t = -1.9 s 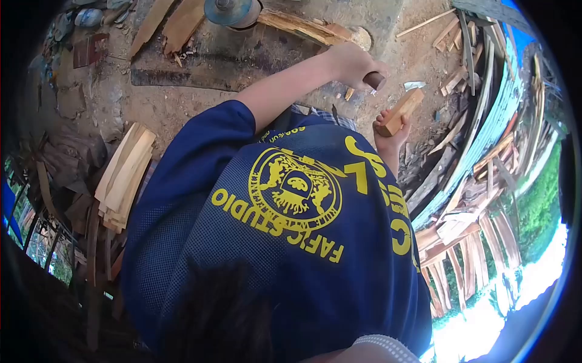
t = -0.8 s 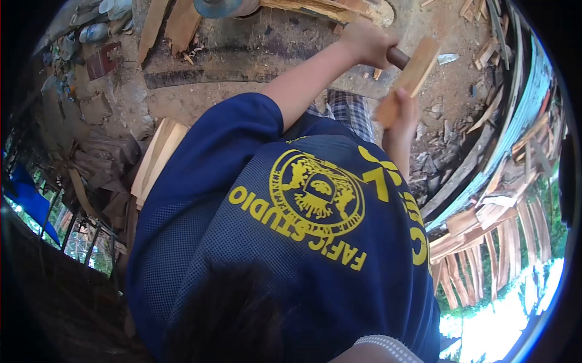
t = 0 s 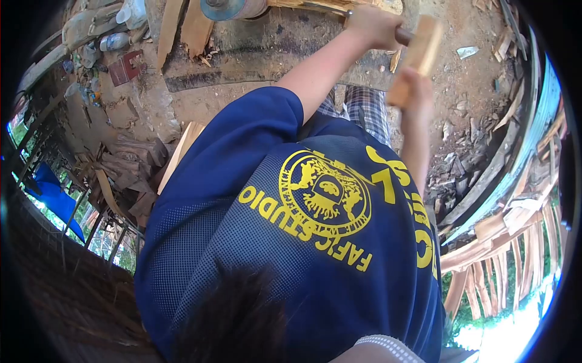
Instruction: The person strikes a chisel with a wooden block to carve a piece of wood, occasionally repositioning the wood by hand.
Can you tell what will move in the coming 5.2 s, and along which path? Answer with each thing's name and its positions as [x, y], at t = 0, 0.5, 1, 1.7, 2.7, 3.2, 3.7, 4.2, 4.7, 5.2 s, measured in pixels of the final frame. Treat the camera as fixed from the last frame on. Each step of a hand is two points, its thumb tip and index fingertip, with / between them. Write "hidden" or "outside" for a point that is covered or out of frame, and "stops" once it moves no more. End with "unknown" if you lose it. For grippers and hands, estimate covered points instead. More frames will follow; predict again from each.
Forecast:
chisel with dark wooden handle: [403, 36] [385, 31] [399, 48] [406, 42] [403, 41] [397, 38] [394, 42] [378, 50] [382, 38] [383, 36]
rectangular wooden mallet block: [416, 60] [413, 60] [481, 110] [511, 146] [417, 68] [411, 63] [408, 63] [403, 65] [473, 118] [392, 54]
left hand: [404, 38]/[398, 28] [387, 35]/[377, 21] [398, 50]/[391, 38] [400, 46]/[396, 35] [396, 43]/[394, 31] [393, 44]/[387, 30] [390, 43]/[383, 32] [370, 49]/[370, 40] [376, 42]/[376, 28] [376, 39]/[374, 25]
right hand: [412, 72]/[409, 74] [412, 71]/[406, 71] [481, 116]/[468, 111] [507, 136]/[493, 120] [435, 85]/[437, 81] [409, 74]/[403, 75] [404, 72]/[400, 76] [401, 75]/[392, 78] [476, 123]/[459, 114] [395, 63]/[384, 67]

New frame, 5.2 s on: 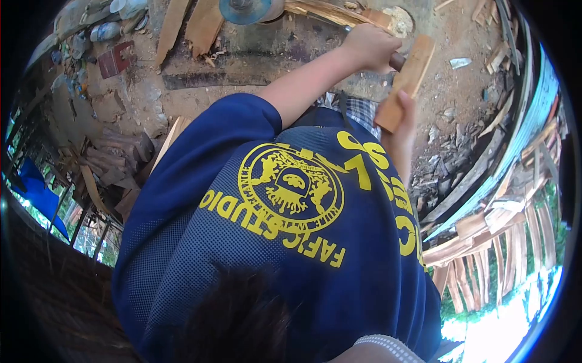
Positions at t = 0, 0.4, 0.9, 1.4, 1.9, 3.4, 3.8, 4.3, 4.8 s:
chisel with dark wooden handle: [397, 61] [401, 55] [400, 55] [398, 58] [389, 60] [434, 107] [436, 103] [432, 105] [431, 105]
rectangular wooden mallet block: [406, 83] [407, 77] [424, 79] [474, 128] [479, 136] [477, 157] [477, 154] [475, 155] [476, 149]
left hand: [389, 63]/[390, 50] [392, 58]/[389, 46] [391, 56]/[388, 45] [387, 59]/[386, 49] [379, 63]/[383, 50] [425, 104]/[431, 96] [426, 103]/[433, 93] [422, 103]/[428, 95] [422, 104]/[425, 96]
right hand: [408, 93]/[395, 92] [408, 87]/[392, 85] [428, 85]/[411, 84] [467, 121]/[453, 114] [480, 139]/[466, 126] [479, 168]/[467, 148] [479, 167]/[465, 147] [475, 166]/[461, 149] [475, 161]/[461, 145]

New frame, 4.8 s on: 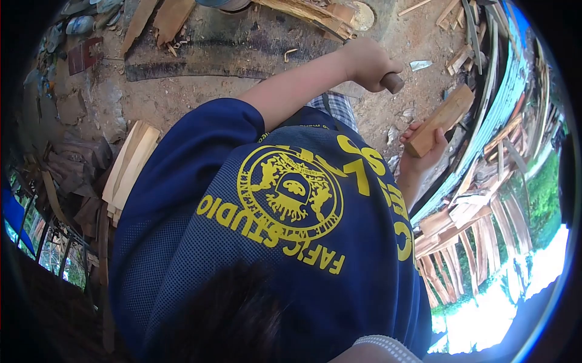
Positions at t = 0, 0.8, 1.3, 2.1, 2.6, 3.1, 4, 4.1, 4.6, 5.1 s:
chisel with dark wooden handle: [391, 82] [387, 73] [393, 72] [397, 75] [397, 72] [402, 65] [402, 63] [401, 63] [395, 66] [376, 55]
rectangular wooden mallet block: [441, 120] [480, 168] [451, 169] [430, 122] [405, 93] [436, 109] [472, 132] [460, 130] [404, 85] [385, 83]
left hand: [382, 81]/[385, 73] [378, 78]/[383, 68] [384, 76]/[390, 67] [387, 76]/[389, 68] [387, 75]/[391, 67] [390, 64]/[390, 57] [395, 64]/[394, 55] [393, 65]/[392, 56] [385, 68]/[387, 60] [370, 61]/[373, 52]
right hand: [441, 131]/[425, 119] [468, 168]/[453, 135] [410, 139]/[423, 114] [409, 121]/[419, 111] [401, 103]/[397, 103] [434, 117]/[420, 106] [458, 122]/[450, 113] [449, 116]/[440, 108] [420, 100]/[407, 98] [392, 92]/[384, 96]

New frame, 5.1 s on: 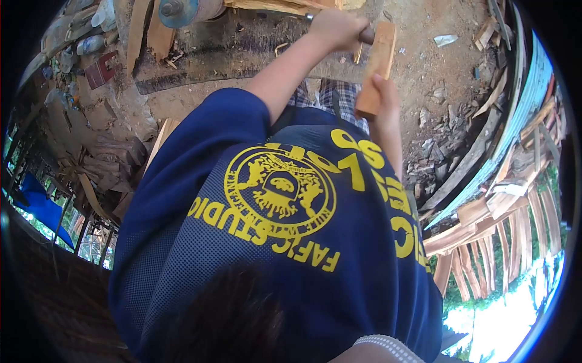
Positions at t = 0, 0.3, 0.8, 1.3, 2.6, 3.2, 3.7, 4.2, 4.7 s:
chisel with dark wooden handle: [366, 35] [369, 59] [275, 21] [261, 19] [279, 8] [283, 6] [380, 75] [377, 75] [382, 78]
rectangular wooden mallet block: [376, 69] [431, 86] [407, 94] [400, 91] [396, 85] [394, 81] [399, 84] [398, 88] [466, 114]
left hand: [361, 43]/[363, 32] [360, 61]/[364, 52] [277, 31]/[251, 4] [262, 29]/[234, 4] [282, 18]/[271, 3] [283, 15]/outside [371, 76]/[381, 64] [371, 74]/[384, 65] [376, 74]/[385, 65]
right hand: [385, 78]/[378, 83] [434, 94]/[415, 94] [409, 99]/[398, 103] [399, 98]/[393, 100] [396, 90]/[389, 96] [395, 86]/[388, 92] [399, 89]/[391, 93] [397, 93]/[390, 96] [449, 135]/[445, 116]

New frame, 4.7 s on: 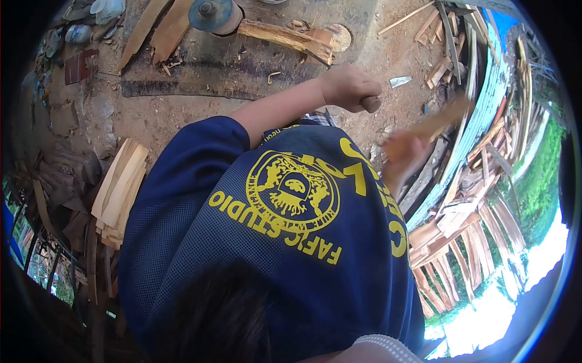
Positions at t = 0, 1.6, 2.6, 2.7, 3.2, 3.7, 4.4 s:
chisel with dark wooden handle: [369, 103] [378, 92] [380, 98] [382, 98] [385, 87] [386, 75] [391, 80]
rectangular wooden mallet block: [428, 125] [388, 106] [411, 118] [415, 115] [420, 106] [400, 91] [465, 135]
left hand: [365, 100]/[374, 94] [378, 98]/[380, 90] [381, 94]/[378, 90] [386, 94]/[382, 90] [387, 86]/[383, 79] [384, 81]/[384, 71] [389, 85]/[386, 76]
right hand: [418, 140]/[413, 129] [371, 133]/[384, 129] [407, 131]/[400, 126] [410, 130]/[399, 123] [416, 123]/[408, 107] [394, 120]/[410, 115] [449, 145]/[449, 128]

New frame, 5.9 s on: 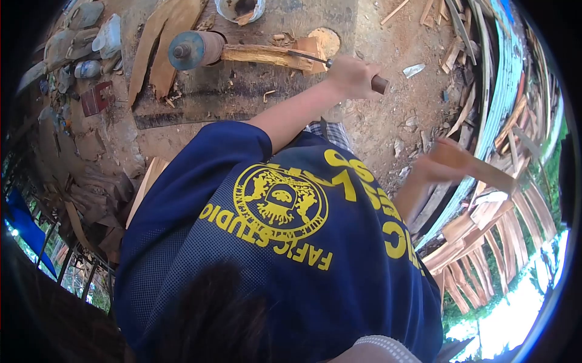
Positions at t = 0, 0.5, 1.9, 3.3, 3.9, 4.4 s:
chisel with dark wooden handle: [377, 84] [378, 83] [281, 50] [369, 77] [375, 73] [377, 73]
rectangular wooden mallet block: [473, 166] [442, 135] [396, 96] [406, 109] [471, 152] [448, 132]
left hand: [376, 91]/[370, 78] [377, 91]/[369, 75] [297, 54]/[280, 44] [370, 82]/[367, 73] [374, 79]/[368, 72] [377, 81]/[368, 70]
right hand: [448, 132]/[437, 125] [447, 138]/[438, 129] [391, 101]/[390, 105] [397, 119]/[399, 116] [451, 146]/[447, 131] [444, 121]/[442, 121]

